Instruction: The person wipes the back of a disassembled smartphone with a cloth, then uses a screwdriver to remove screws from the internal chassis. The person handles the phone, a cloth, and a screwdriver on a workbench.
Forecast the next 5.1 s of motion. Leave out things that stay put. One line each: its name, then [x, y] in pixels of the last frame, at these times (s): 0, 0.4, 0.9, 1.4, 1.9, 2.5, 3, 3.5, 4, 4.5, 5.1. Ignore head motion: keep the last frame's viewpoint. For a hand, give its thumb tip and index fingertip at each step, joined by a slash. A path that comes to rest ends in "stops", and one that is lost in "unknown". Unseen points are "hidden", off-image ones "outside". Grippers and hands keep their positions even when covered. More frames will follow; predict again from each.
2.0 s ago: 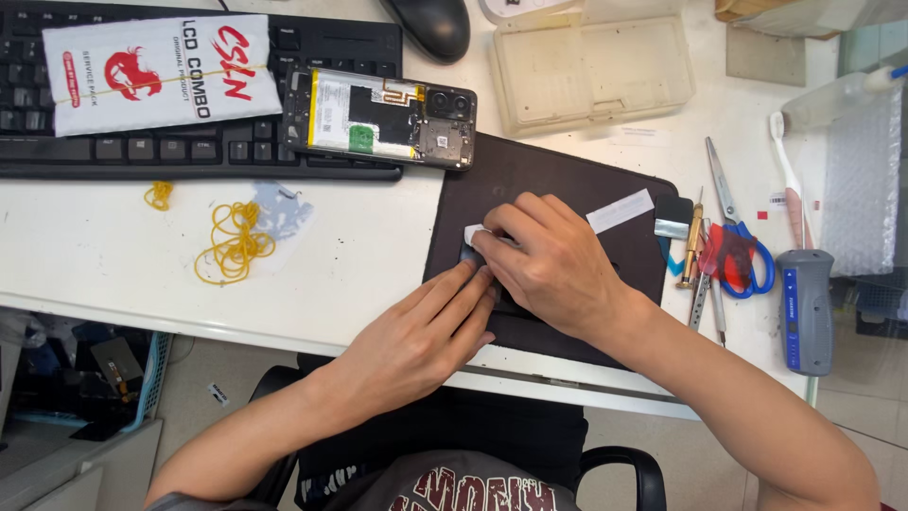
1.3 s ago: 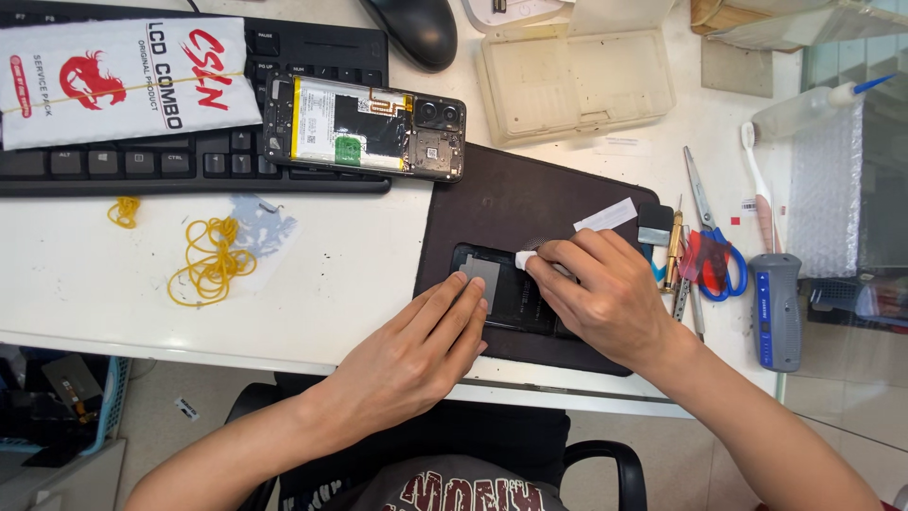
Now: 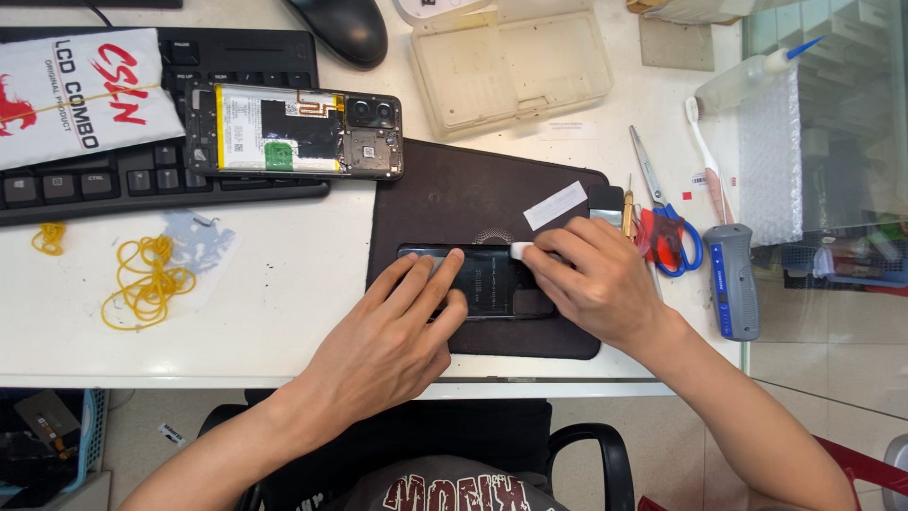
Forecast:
small white cloth: [521, 250] [518, 250] [495, 247] [511, 247] [523, 248] [496, 244] [521, 246] [535, 248] [549, 246] [552, 267] [549, 245]
left hand: [439, 339]/[446, 301] [449, 343]/[464, 279] [446, 340]/[463, 280] [445, 339]/[462, 279] [444, 339]/[459, 279] [445, 338]/[458, 278] [444, 339]/[459, 279] [443, 341]/[457, 281] [443, 337]/[463, 279] [500, 319]/[513, 260] [500, 315]/[513, 260]
right hand: [529, 264]/[522, 252] [524, 263]/[516, 247] [514, 268]/[506, 250] [528, 266]/[519, 248] [530, 260]/[524, 247] [513, 260]/[506, 246] [530, 257]/[527, 247] [545, 260]/[536, 246] [563, 263]/[555, 249] [557, 287]/[557, 272] [554, 269]/[556, 251]

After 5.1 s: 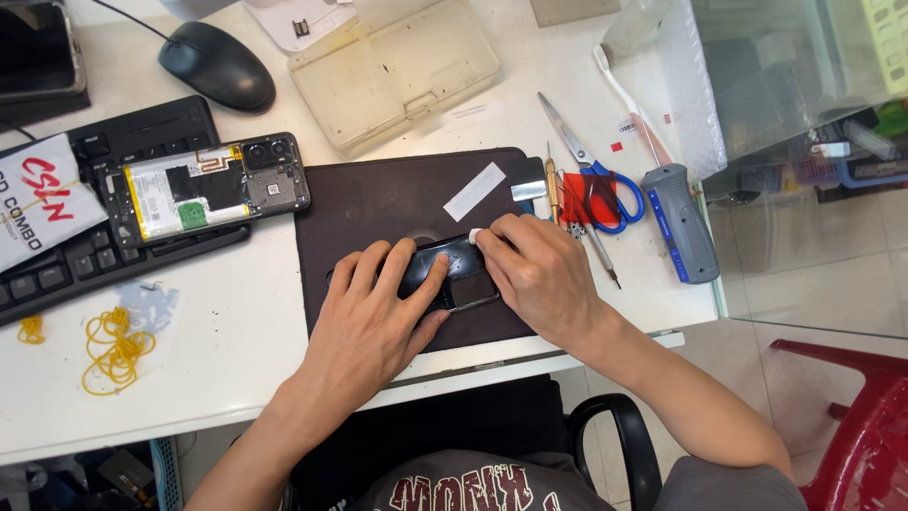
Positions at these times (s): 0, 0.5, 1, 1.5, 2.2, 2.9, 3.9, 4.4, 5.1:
black phone back cover: [414, 280] [411, 274] [409, 278] [407, 276] [403, 278] [401, 283] [397, 291] stops
small white cloth: [475, 236] [479, 245] [471, 229] [476, 238] [480, 253] [478, 256] [461, 245] [440, 247] [454, 265]
left hand: [441, 316]/[439, 260] [440, 309]/[436, 255] [438, 310]/[439, 256] [438, 311]/[437, 256] [439, 312]/[432, 257] [436, 315]/[430, 260] [434, 321]/[424, 264] [429, 321]/[419, 263] [427, 325]/[409, 258]
right hand: [488, 258]/[482, 240] [484, 256]/[476, 240] [482, 244]/[477, 230] [489, 261]/[482, 237] [473, 287]/[481, 256] [480, 293]/[489, 278] [472, 275]/[465, 253] [460, 268]/[449, 253] [463, 292]/[455, 278]

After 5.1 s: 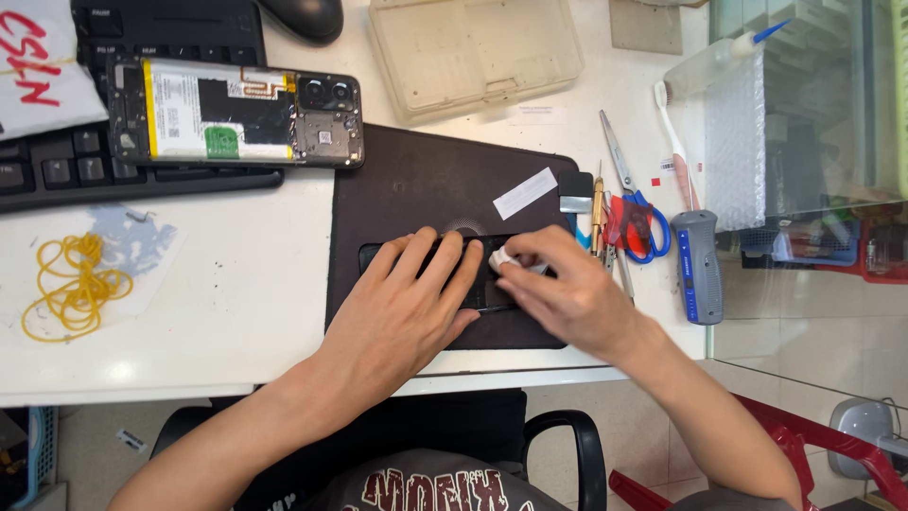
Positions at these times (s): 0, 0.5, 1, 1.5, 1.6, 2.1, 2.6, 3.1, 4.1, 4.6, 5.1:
black phone back cover: [441, 275] [443, 276] [440, 277] [440, 276] [439, 278] [441, 278] [442, 282] [444, 282] [444, 279] [446, 274] [468, 291]
small white cloth: [502, 260] [510, 277] [491, 280] [501, 280] [490, 282] [515, 275] [490, 279] [519, 265] [530, 305] [526, 234] [611, 348]
left hand: [470, 318]/[467, 245] [470, 321]/[464, 251] [468, 319]/[464, 249] [467, 319]/[464, 249] [470, 320]/[464, 249] [466, 318]/[460, 248] [466, 320]/[459, 253] [470, 324]/[458, 259] [472, 317]/[465, 251] [471, 314]/[466, 249] [488, 347]/[442, 258]
right hand: [504, 289]/[504, 274] [510, 297]/[507, 282] [503, 298]/[499, 281] [517, 298]/[503, 277] [507, 300]/[502, 277] [526, 290]/[512, 273] [497, 291]/[487, 275] [527, 285]/[518, 266] [531, 325]/[527, 303] [525, 256]/[522, 235] [627, 349]/[640, 329]

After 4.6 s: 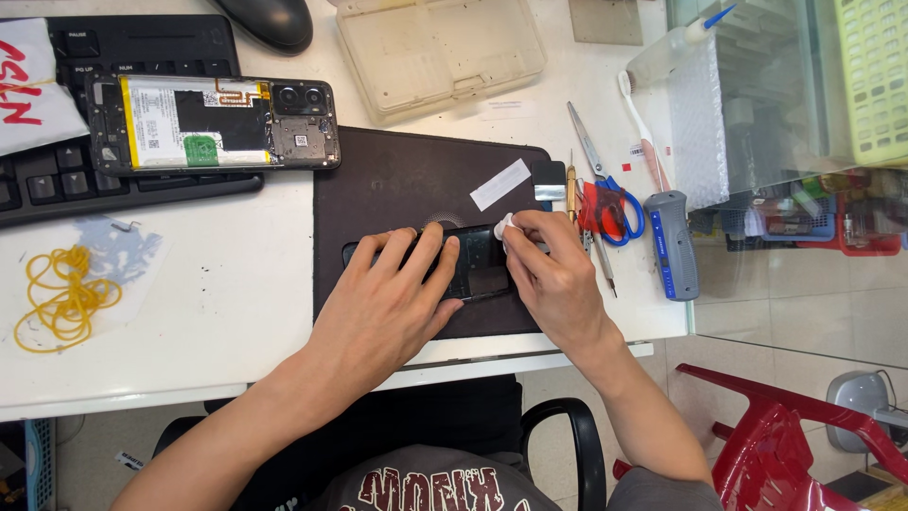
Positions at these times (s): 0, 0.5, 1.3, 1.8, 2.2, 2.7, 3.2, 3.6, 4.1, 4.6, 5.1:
black phone back cover: [428, 267] [452, 283] [472, 319] [469, 319] [472, 311] [482, 317] [479, 318] [472, 318] [465, 317] stops
small white cloth: [505, 226] [598, 332] [664, 406] hidden hidden hidden hidden [600, 420] [456, 232] [451, 234] [471, 241]
left hand: [456, 304]/[447, 242] [474, 336]/[425, 253] [485, 334]/[476, 268] [477, 333]/[479, 269] [472, 325]/[468, 271] [444, 322]/[437, 277] [455, 330]/[452, 272] [449, 325]/[441, 265] [440, 322]/[431, 261] [439, 320]/[429, 265] [438, 321]/[429, 268]
right hand: [506, 247]/[501, 226] [613, 333]/[623, 311] [674, 393]/[673, 385] [603, 327]/[606, 326] [571, 303]/[581, 292] [560, 304]/[566, 292] [567, 310]/[572, 296] [605, 413]/[602, 405] [464, 254]/[448, 238] [467, 251]/[454, 233] [475, 244]/[459, 231]

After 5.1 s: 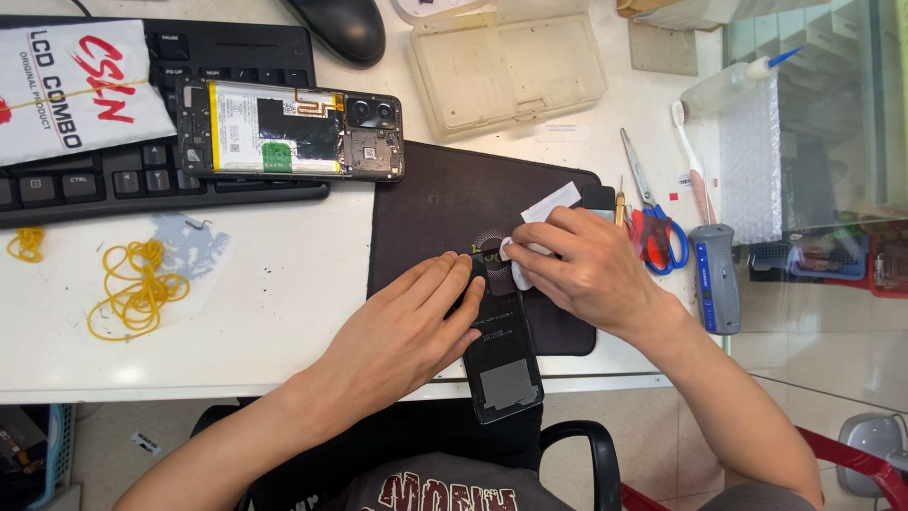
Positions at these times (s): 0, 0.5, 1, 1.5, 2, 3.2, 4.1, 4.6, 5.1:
small white cloth: [512, 260] [492, 260] [510, 281] [503, 273] [507, 296] [513, 315] [518, 322] [516, 313] [510, 301]
right hand: [515, 262]/[502, 249] [510, 273]/[496, 251] [517, 277]/[514, 258] [513, 271]/[510, 250] [518, 289]/[516, 270] [526, 305]/[521, 281] [525, 330]/[521, 296] [522, 297]/[520, 278] [523, 298]/[520, 280]

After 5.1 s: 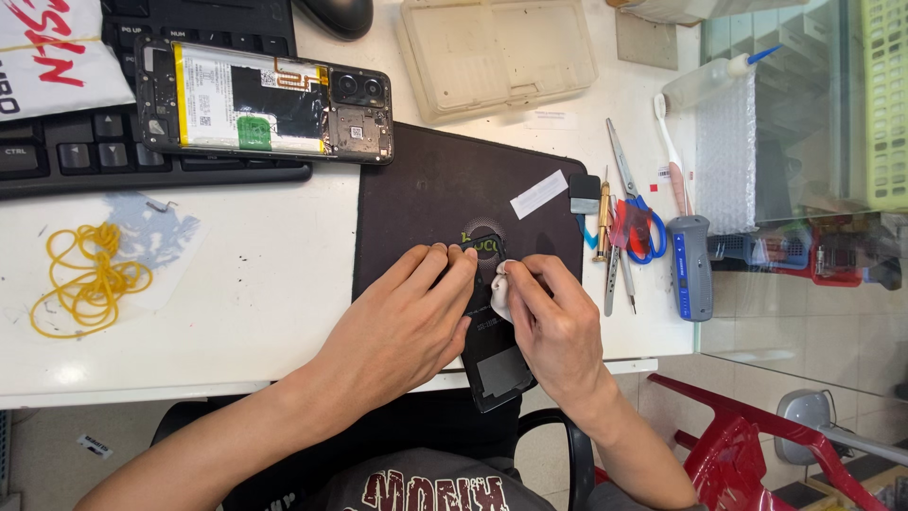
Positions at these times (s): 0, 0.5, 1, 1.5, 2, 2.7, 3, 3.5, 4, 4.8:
small white cloth: [501, 290] [495, 263] [502, 302] [497, 305] [474, 305] [477, 297] [468, 285] [500, 308] [533, 331] [578, 322]
left hand: [468, 321]/[459, 258] [468, 320]/[460, 258] [466, 321]/[461, 254] [466, 321]/[459, 254] [464, 324]/[473, 230] [460, 323]/[470, 229] [461, 326]/[470, 231] [462, 347]/[451, 222] [463, 346]/[453, 263] [452, 380]/[466, 363]
right hand: [513, 286]/[511, 268] [506, 258]/[502, 240] [506, 305]/[504, 279] [500, 321]/[497, 286] [474, 310]/[467, 275] [480, 304]/[476, 274] [480, 285]/[475, 254] [462, 305]/[447, 269] [548, 343]/[541, 328] [580, 323]/[590, 304]

